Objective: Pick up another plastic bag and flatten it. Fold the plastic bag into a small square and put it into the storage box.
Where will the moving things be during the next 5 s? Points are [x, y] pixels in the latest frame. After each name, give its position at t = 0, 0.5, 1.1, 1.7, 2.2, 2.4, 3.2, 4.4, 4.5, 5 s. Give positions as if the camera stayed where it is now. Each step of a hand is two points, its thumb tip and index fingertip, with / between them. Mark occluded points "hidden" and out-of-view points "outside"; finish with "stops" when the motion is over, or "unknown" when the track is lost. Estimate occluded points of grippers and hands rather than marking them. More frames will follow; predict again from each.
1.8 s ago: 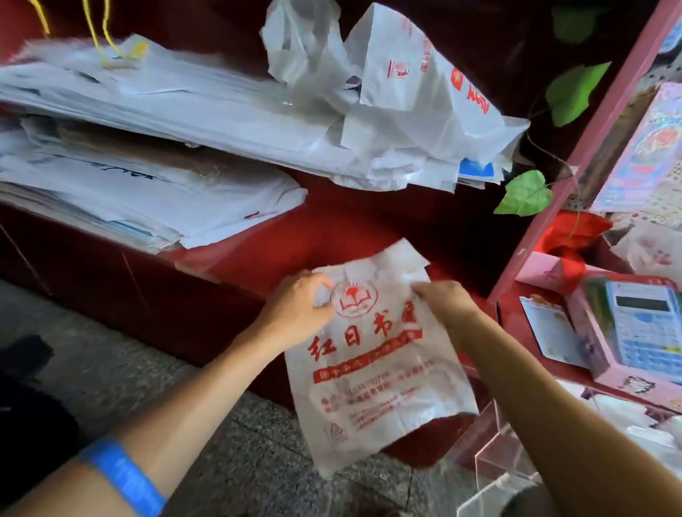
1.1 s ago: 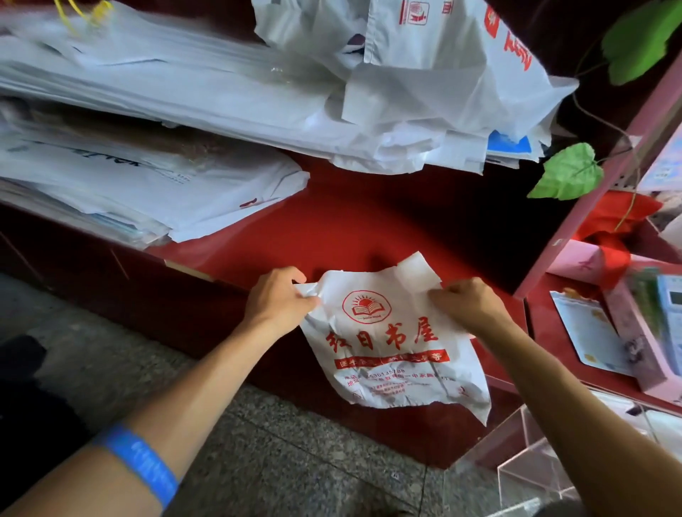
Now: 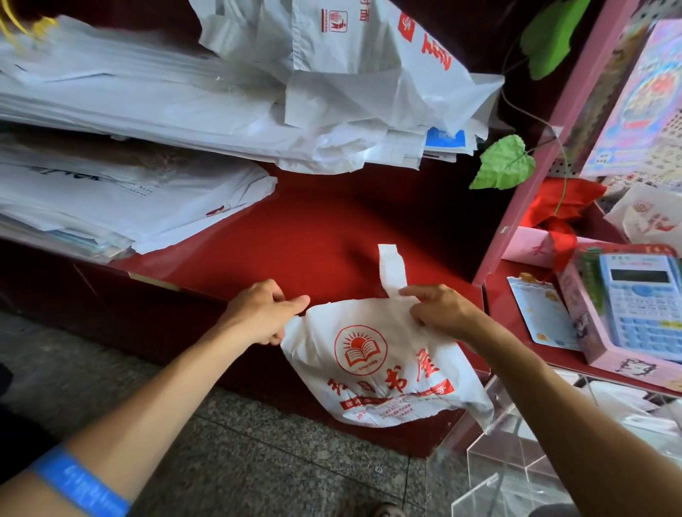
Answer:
white plastic bag with red print: [378, 360] [372, 351] [368, 351] [372, 326] [379, 280] [380, 271] [366, 283] [373, 289] stops
left hand: [308, 297]/[290, 303] [305, 318]/[296, 301] [303, 288]/[289, 225] [353, 324]/[341, 296] [369, 311]/[364, 294] [364, 313]/[359, 283] [287, 319]/[307, 306] [301, 291]/[290, 309] [304, 291]/[293, 307] [312, 287]/[293, 287]
right hand: [417, 307]/[397, 290] [414, 312]/[395, 289] [426, 305]/[431, 273] [436, 284]/[441, 264] [417, 309]/[410, 290] [395, 304]/[391, 273] [396, 343]/[400, 314] [447, 302]/[449, 308] [449, 301]/[450, 302] [450, 296]/[461, 289]

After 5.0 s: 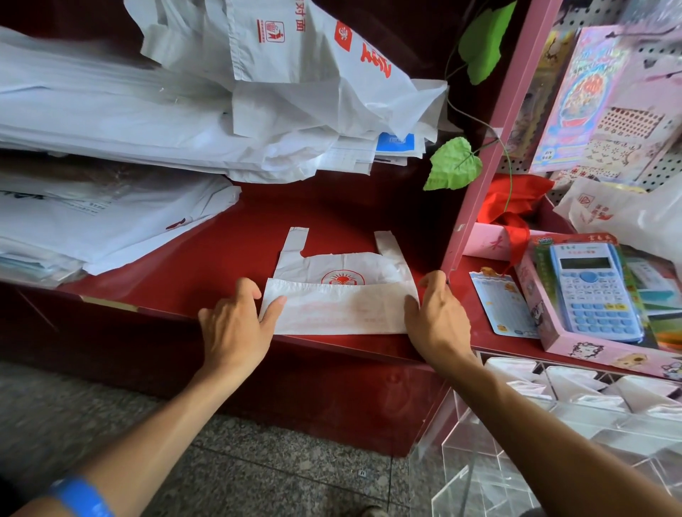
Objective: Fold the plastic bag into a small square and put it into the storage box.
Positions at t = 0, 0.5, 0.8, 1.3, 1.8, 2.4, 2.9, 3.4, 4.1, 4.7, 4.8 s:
white plastic bag with red print: [340, 295] [341, 287] [343, 287] [339, 300] [333, 305] [333, 296] [340, 295] [340, 298] [334, 296] [334, 304] [331, 311]
left hand: [277, 296]/[257, 298] [331, 308]/[340, 285] [328, 314]/[325, 281] [297, 353]/[293, 289] [253, 327]/[278, 308] [263, 305]/[266, 312] [276, 302]/[265, 289] [271, 309]/[280, 306] [326, 305]/[324, 276] [309, 333]/[295, 282] [299, 353]/[293, 290]
right hand: [414, 295]/[424, 287] [337, 315]/[337, 293] [340, 305]/[353, 278] [370, 347]/[393, 287] [390, 365]/[386, 298] [406, 308]/[406, 313] [423, 300]/[421, 284] [422, 305]/[405, 303] [332, 297]/[344, 275] [359, 312]/[394, 278] [360, 331]/[390, 282]

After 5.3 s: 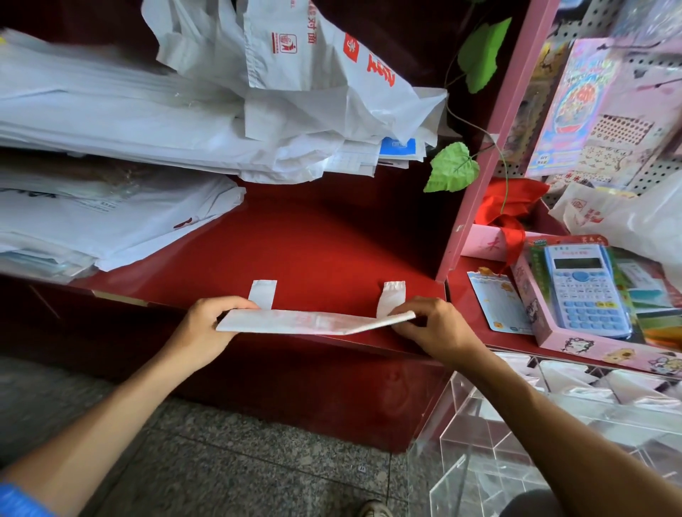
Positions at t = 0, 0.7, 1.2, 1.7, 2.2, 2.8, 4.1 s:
white plastic bag with red print: [320, 322] [331, 284] [335, 289] [322, 303] [312, 279] [318, 287] [329, 294]
left hand: [240, 326]/[261, 317] [268, 321]/[270, 312] [256, 297]/[261, 293] [248, 282]/[248, 271] [278, 309]/[286, 301] [298, 352]/[315, 325] [312, 308]/[300, 307]
right hand: [392, 324]/[386, 316] [399, 305]/[396, 300] [406, 280]/[404, 283] [402, 277]/[407, 268] [382, 300]/[379, 290] [338, 347]/[330, 311] [347, 311]/[369, 328]

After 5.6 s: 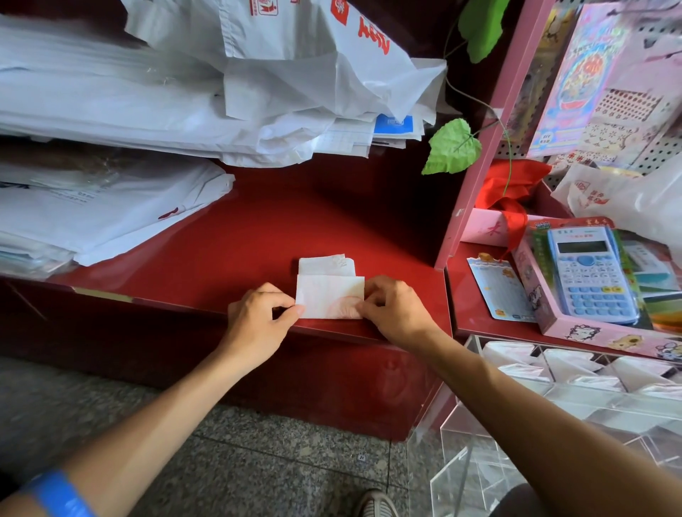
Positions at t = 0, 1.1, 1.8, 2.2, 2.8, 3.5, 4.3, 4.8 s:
white plastic bag with red print: [329, 290] [320, 303] [321, 302] [330, 297] [328, 311] [415, 313] outside outside
left hand: [302, 305]/[300, 315] [294, 344]/[304, 311] [298, 322]/[307, 303] [304, 302]/[299, 281] [306, 328]/[322, 285] [407, 316]/[379, 332] [562, 403]/[505, 311] [541, 394]/[504, 312]
right hand: [358, 305]/[363, 298] [337, 336]/[339, 310] [335, 319]/[337, 300] [347, 293]/[355, 275] [325, 330]/[330, 286] [431, 303]/[429, 298] outside outside

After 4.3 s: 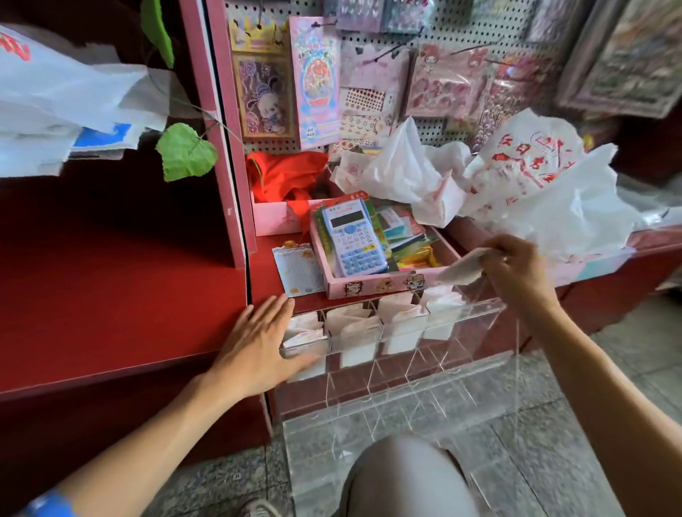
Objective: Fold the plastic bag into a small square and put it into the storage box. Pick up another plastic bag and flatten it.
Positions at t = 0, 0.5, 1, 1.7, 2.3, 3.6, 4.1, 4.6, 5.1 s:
white plastic bag with red print: [467, 268] [474, 286] [474, 298] [467, 310] [467, 310] hidden hidden hidden hidden
white plastic bag with red print: [402, 176] [402, 176] [402, 176] [406, 177] [373, 171] [52, 349] [59, 428] [35, 410] [70, 407]
left hand: [318, 355]/[293, 290] [317, 352]/[293, 291] [321, 355]/[292, 291] [276, 325]/[263, 285] [268, 332]/[256, 291] outside outside outside outside
right hand: [488, 261]/[473, 252] [490, 276]/[469, 276] [471, 263]/[462, 252] [432, 222]/[444, 196] [359, 193]/[342, 184] [61, 265]/[48, 266] outside [22, 383]/[30, 357] outside

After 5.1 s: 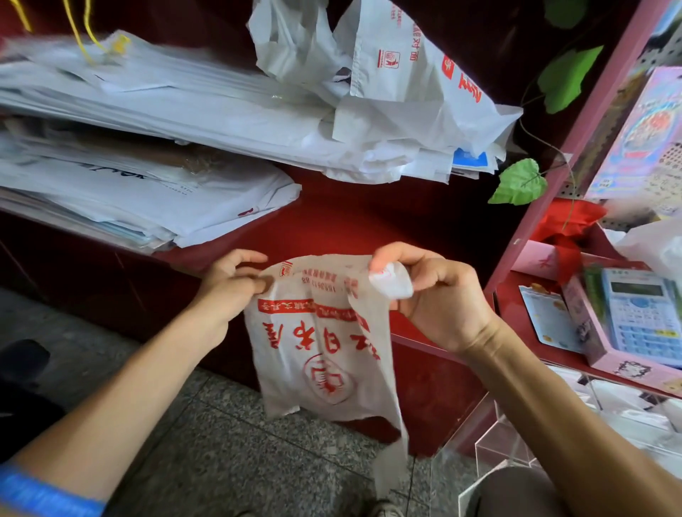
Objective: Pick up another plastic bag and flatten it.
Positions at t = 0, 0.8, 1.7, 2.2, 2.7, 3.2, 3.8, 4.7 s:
white plastic bag with red print: [325, 339] [342, 353] [364, 334] [308, 279] [329, 293] [355, 270] [363, 317] [364, 326]
left hand: [272, 283]/[271, 261] [324, 322]/[342, 311] [324, 297]/[320, 303] [260, 235]/[258, 245] [279, 265]/[275, 261] [280, 294]/[304, 277] [325, 315]/[324, 300] [326, 305]/[325, 300]
right hand: [397, 287]/[366, 271] [374, 247]/[375, 254] [378, 266]/[377, 261] [394, 277]/[390, 286] [401, 273]/[394, 278] [413, 309]/[412, 300] [416, 303]/[408, 294] [437, 266]/[445, 242]

